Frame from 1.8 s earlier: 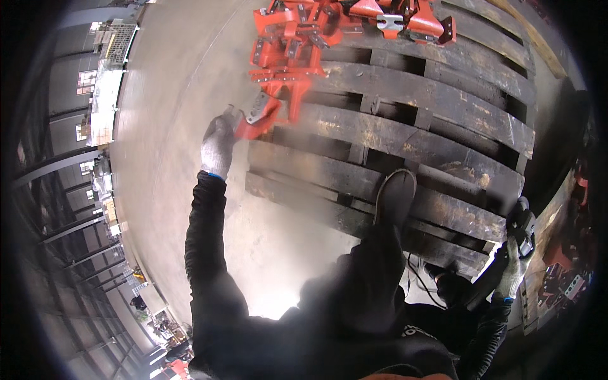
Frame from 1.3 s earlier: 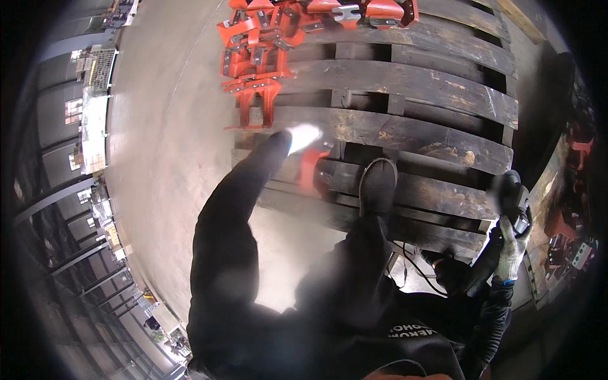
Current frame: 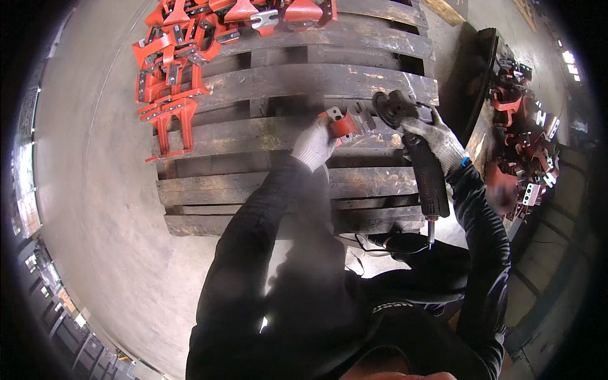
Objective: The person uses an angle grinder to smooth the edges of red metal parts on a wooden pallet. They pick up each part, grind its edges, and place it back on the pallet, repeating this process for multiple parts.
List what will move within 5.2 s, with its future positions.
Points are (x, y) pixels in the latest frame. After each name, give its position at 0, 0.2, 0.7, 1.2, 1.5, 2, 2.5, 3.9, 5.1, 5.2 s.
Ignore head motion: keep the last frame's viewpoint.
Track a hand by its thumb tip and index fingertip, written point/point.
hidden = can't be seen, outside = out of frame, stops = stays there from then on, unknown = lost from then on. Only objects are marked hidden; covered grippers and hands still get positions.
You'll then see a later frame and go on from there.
black angle grinder: (418, 152) (410, 146) (423, 188) (414, 169) (413, 168) (420, 172) (411, 150) (429, 182) (402, 160) (402, 158)
red metal bracket: (344, 124) (345, 124) (349, 122) (351, 122) (351, 120) (351, 120) (351, 122) (356, 118) (342, 143) (345, 140)
left hand: (337, 138)/(331, 121) (338, 137)/(332, 119) (337, 134)/(335, 119) (341, 131)/(338, 121) (341, 132)/(339, 120) (338, 133)/(335, 120) (344, 134)/(340, 122) (344, 129)/(338, 108) (336, 133)/(340, 134) (337, 133)/(343, 134)
right hand: (411, 143)/(403, 124) (401, 133)/(392, 117) (410, 175)/(409, 153) (393, 159)/(412, 125) (391, 155)/(410, 122) (401, 161)/(416, 129) (389, 137)/(398, 104) (422, 176)/(418, 159) (389, 145)/(409, 119) (387, 144)/(409, 119)

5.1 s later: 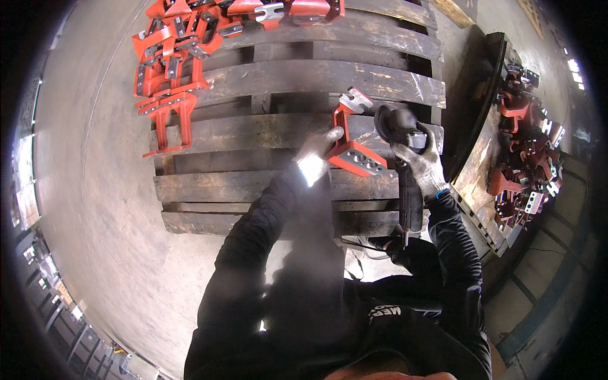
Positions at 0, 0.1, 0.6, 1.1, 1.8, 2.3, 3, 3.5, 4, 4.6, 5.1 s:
black angle grinder: (408, 163) (408, 161) (371, 113) (375, 115) (380, 115) (406, 150) (402, 152) (392, 159) (396, 160) (367, 127) (375, 141)
red metal bracket: (346, 142) (349, 140) (363, 147) (363, 147) (358, 139) (326, 123) (318, 107) (321, 108) (321, 108) (321, 109) (315, 105)
left hand: (340, 132)/(344, 134) (342, 133)/(348, 133) (353, 137)/(363, 140) (352, 138)/(363, 139) (339, 129)/(355, 130) (314, 111)/(316, 114) (311, 98)/(306, 98) (313, 108)/(319, 108) (303, 102)/(307, 104) (309, 106)/(322, 104) (296, 102)/(314, 102)
right hand: (395, 147)/(417, 121) (393, 146)/(416, 121) (368, 151)/(386, 111) (374, 151)/(390, 114) (374, 153)/(392, 117) (391, 157)/(417, 126) (384, 157)/(408, 119) (381, 154)/(395, 122) (381, 158)/(401, 128) (348, 138)/(375, 99) (355, 151)/(381, 112)

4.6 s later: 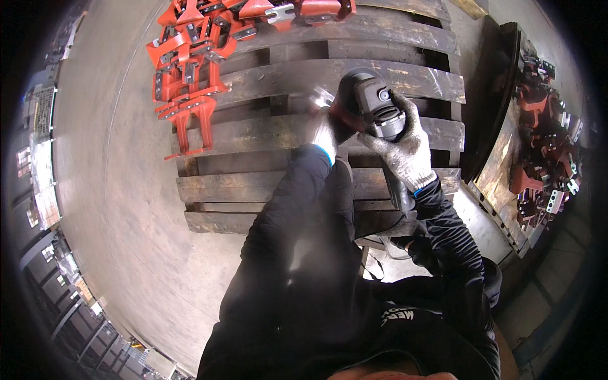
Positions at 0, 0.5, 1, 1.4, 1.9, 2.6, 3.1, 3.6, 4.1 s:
black angle grinder: (384, 125) (393, 140) (399, 148) (405, 136) (431, 143) (407, 143) (410, 163) (404, 176) (399, 161)
red metal bracket: (339, 108) (333, 105) (326, 104) (326, 109) (362, 100) (375, 120) (375, 119) (379, 116) (380, 117)
left hand: (327, 105)/(341, 104) (314, 102)/(332, 102) (309, 95)/(323, 95) (312, 99)/(327, 96) (360, 106)/(343, 94) (365, 134)/(359, 112) (364, 132)/(358, 112) (366, 130)/(363, 107) (369, 129)/(360, 110)
right hand: (365, 137)/(391, 96) (373, 150)/(398, 109) (379, 162)/(408, 119) (388, 150)/(414, 109) (416, 146)/(440, 122) (387, 112)/(392, 87) (397, 144)/(387, 136) (391, 176)/(410, 147) (388, 173)/(408, 145)

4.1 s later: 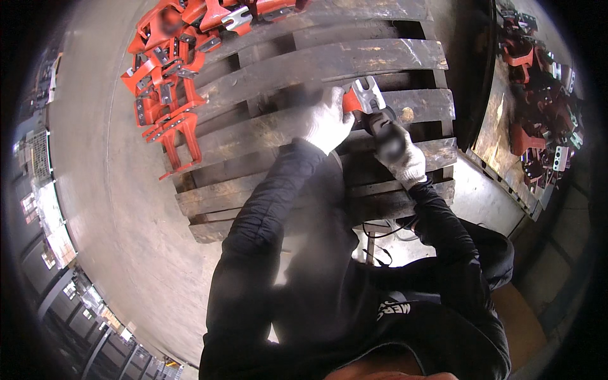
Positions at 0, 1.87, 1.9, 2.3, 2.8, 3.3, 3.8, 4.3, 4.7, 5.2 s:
black angle grinder: (388, 141) (382, 124) (382, 123) (382, 103) (361, 82) (390, 120) (493, 173) (494, 190) (495, 194) (474, 179)
red metal bracket: (358, 99) (359, 98) (358, 98) (360, 100) (357, 101) (350, 99) (327, 93) (507, 28) outside outside
left hand: (349, 113)/(337, 96) (347, 113)/(340, 95) (347, 113)/(339, 95) (349, 113)/(340, 96) (347, 115)/(340, 95) (347, 114)/(337, 91) (340, 108)/(326, 84) unknown
right hand: (379, 154)/(394, 122) (373, 137)/(389, 104) (372, 138)/(387, 104) (363, 122)/(382, 90) (358, 116)/(379, 83) (381, 137)/(398, 105) (494, 156)/(505, 137) (502, 177)/(508, 155) (503, 179)/(513, 154) (473, 167)/(490, 139)

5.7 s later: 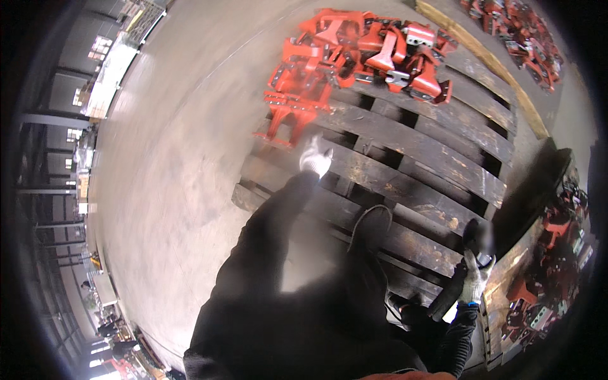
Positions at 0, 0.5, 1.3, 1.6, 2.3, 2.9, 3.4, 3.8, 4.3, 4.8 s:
black angle grinder: (467, 261) (458, 263) (466, 271) (467, 270) (462, 267) (465, 237) (456, 231) (456, 248) stops
red metal bracket: (300, 124) (300, 124) (346, 155) (356, 143) (381, 148) (414, 185) (414, 187) (419, 184) stops
left hand: (329, 149)/(319, 133) (297, 147)/(272, 142) (361, 158)/(350, 136) (394, 157)/(387, 135) (367, 160)/(366, 143) (412, 189)/(414, 174) (408, 185)/(411, 178) (410, 188)/(412, 177) (407, 191)/(411, 177) (408, 193)/(412, 177)
right hand: (471, 251)/(489, 244) (457, 257)/(477, 245) (464, 259)/(487, 253) (468, 260)/(490, 252) (460, 256)/(483, 247) (466, 232)/(465, 214) (453, 224)/(453, 206) (448, 231)/(466, 212) (443, 227)/(468, 203) (442, 228)/(467, 205)

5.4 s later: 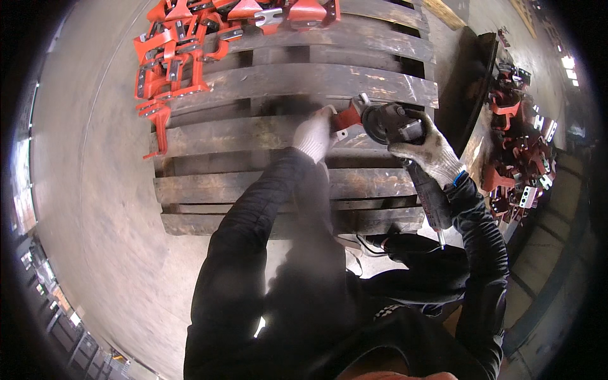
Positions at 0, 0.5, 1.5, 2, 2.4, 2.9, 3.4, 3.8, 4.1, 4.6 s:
black angle grinder: (414, 161) (416, 158) (401, 143) (404, 157) (381, 111) (380, 112) (383, 117) (383, 117) (382, 116) (398, 152)
red metal bracket: (347, 117) (347, 117) (348, 144) (344, 138) (364, 141) (364, 141) (357, 137) (356, 135) (356, 133) (314, 104)
left hand: (336, 133)/(330, 114) (337, 133)/(331, 114) (345, 141)/(346, 128) (335, 131)/(340, 129) (346, 130)/(359, 133) (341, 133)/(356, 132) (334, 128)/(350, 128) (334, 126)/(350, 126) (333, 123)/(350, 124) (310, 102)/(300, 99)
right hand: (393, 150)/(404, 114) (406, 156)/(399, 136) (387, 127)/(407, 105) (394, 148)/(410, 119) (376, 141)/(394, 111) (375, 146)/(391, 113) (377, 150)/(393, 117) (381, 150)/(393, 117) (375, 152)/(393, 118) (380, 160)/(408, 122)

